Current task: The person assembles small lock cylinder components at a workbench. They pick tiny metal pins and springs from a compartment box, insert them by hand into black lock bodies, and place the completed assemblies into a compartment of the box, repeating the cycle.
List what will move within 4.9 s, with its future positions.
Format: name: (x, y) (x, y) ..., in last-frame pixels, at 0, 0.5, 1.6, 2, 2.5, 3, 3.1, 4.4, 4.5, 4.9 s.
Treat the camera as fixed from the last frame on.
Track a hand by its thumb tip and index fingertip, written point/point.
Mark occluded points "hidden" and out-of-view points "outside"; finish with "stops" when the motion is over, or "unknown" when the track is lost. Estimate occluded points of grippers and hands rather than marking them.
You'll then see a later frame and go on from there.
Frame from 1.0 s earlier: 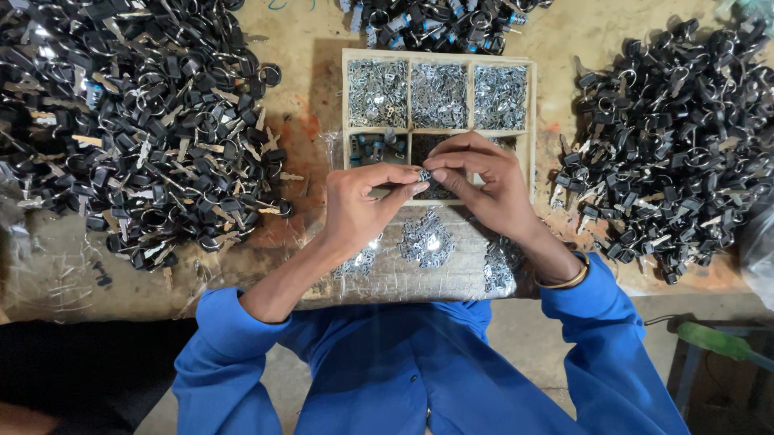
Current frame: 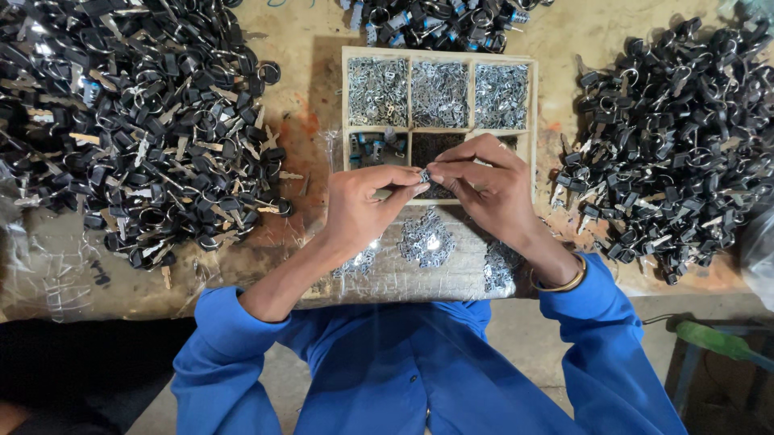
small metal lock cylinder with blue end: (424, 175) (424, 177) (426, 175) (425, 175) (430, 177) (428, 194) (425, 219) (402, 307) (400, 308) (363, 308)
left hand: (418, 185)/(416, 173) (417, 186)/(416, 174) (417, 185)/(415, 173) (417, 185)/(416, 173) (418, 188)/(417, 174) (418, 204)/(415, 191) (414, 231)/(410, 217) (396, 318)/(389, 306) (395, 319)/(389, 307) (356, 322)/(351, 311)
right hand: (440, 178)/(432, 165) (446, 183)/(428, 169) (447, 174)/(441, 160) (442, 178)/(434, 165) (453, 162)/(444, 145) (498, 242)/(500, 227) (490, 254)/(492, 236) (417, 317)/(422, 310) (413, 317)/(422, 306) (384, 328)/(377, 301)

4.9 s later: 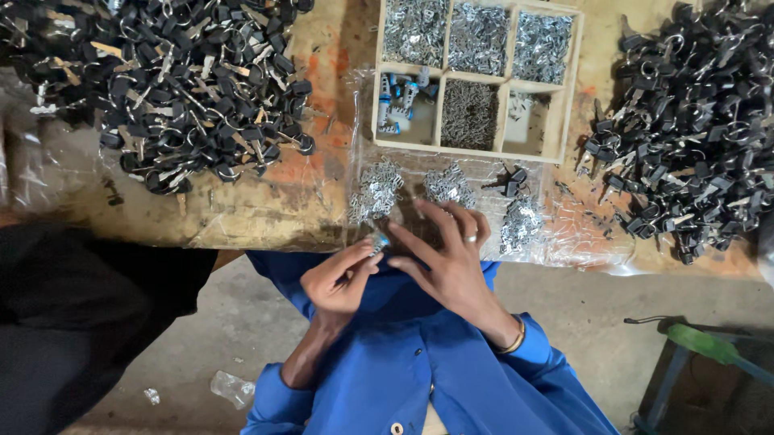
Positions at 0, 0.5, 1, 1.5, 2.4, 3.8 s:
small metal lock cylinder with blue end: (379, 244) (409, 248) (419, 247) (421, 247) (426, 250) (431, 248)
left hand: (371, 257)/(367, 245) (401, 262)/(397, 249) (414, 260)/(408, 245) (412, 261)/(410, 247) (419, 264)/(414, 250) (421, 262)/(419, 249)
right hand: (400, 261)/(398, 232) (439, 251)/(441, 242) (437, 258)/(438, 249) (430, 258)/(438, 248) (486, 261)/(502, 246) (435, 257)/(449, 243)

